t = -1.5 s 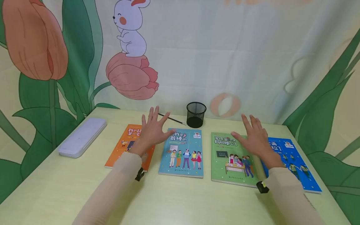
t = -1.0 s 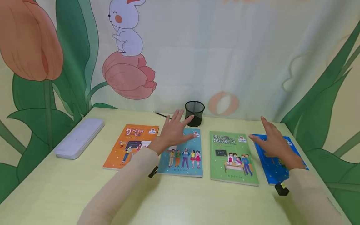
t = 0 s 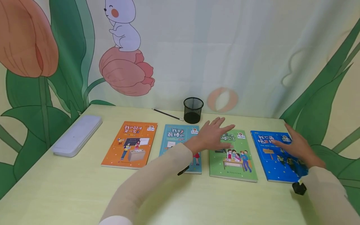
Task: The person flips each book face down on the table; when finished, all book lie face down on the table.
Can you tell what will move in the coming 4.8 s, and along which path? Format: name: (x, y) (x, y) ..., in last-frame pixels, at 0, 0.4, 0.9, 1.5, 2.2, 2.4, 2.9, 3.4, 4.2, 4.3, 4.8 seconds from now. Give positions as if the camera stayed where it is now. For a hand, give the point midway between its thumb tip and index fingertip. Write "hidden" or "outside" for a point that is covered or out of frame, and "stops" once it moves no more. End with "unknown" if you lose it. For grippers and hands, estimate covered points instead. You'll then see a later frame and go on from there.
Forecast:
left hand: (229, 134) (242, 140) (253, 150) (265, 161) (265, 166) stops

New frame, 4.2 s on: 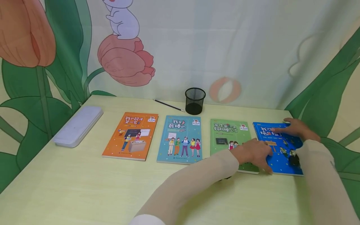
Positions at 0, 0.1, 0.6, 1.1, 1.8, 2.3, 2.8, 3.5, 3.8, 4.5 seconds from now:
dark blue book: (281, 148) (281, 148) (280, 147) (282, 147) (286, 145) (288, 145) (289, 144) (292, 144) (292, 141) (292, 134)
left hand: (266, 160) (266, 161) (266, 161) (266, 161) (265, 161) (265, 162) (265, 162) (266, 162) (272, 160) (290, 156)
right hand: (273, 124) (273, 124) (273, 123) (275, 122) (282, 119) (284, 118) (284, 116) (286, 115) (287, 113) (292, 106)

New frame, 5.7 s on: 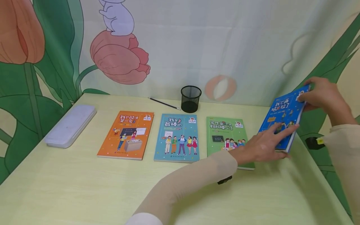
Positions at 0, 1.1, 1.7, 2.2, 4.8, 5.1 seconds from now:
dark blue book: (284, 119) (288, 111) (284, 110) (283, 108) (280, 115) (279, 116)
left hand: (285, 139) (268, 128) (265, 122) (264, 120) (258, 116) (258, 118)
right hand: (294, 91) (290, 86) (289, 79) (291, 83) (291, 104) (290, 104)

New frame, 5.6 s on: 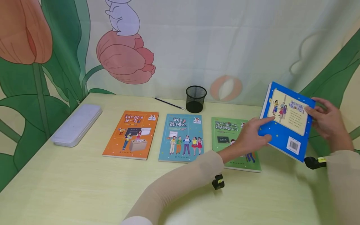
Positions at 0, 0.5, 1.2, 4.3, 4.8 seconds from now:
dark blue book: (287, 121) (284, 123) (285, 128) (286, 146) (285, 145)
left hand: (265, 125) (265, 128) (264, 133) (273, 154) (272, 154)

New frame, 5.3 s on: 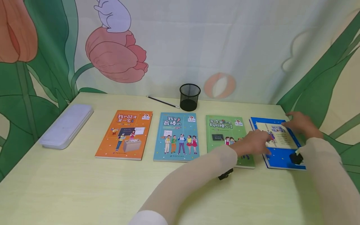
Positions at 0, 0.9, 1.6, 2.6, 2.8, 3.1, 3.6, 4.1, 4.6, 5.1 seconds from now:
left hand: (265, 144) (239, 141) (226, 153) (221, 157) stops

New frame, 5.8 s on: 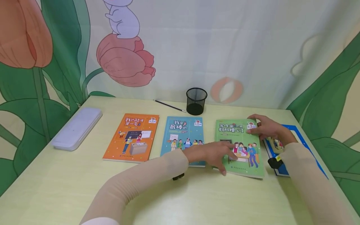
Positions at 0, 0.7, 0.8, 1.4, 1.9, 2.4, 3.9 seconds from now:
green book: (238, 148) (239, 145) (239, 144) (239, 139) (240, 134) (240, 131) (248, 119)
right hand: (240, 124) (241, 121) (242, 120) (244, 113) (246, 108) (247, 107) (252, 98)

